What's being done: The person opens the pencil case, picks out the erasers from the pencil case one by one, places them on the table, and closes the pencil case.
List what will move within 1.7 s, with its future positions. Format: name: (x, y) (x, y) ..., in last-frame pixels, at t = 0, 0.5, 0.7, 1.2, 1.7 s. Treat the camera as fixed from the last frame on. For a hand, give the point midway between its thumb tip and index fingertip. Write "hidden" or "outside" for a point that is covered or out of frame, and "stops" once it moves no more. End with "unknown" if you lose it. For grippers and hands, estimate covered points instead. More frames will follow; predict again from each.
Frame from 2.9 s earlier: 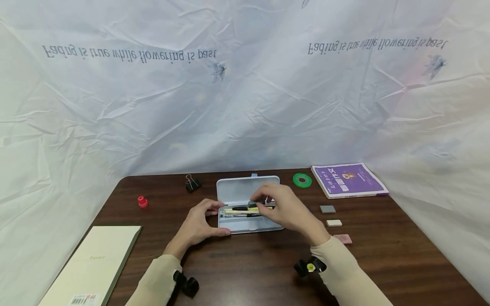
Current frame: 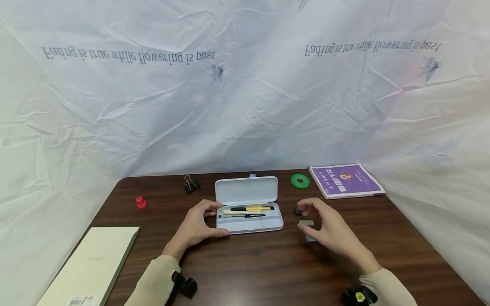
right hand: (301, 218) (279, 202) (277, 204) (277, 205) (272, 215)

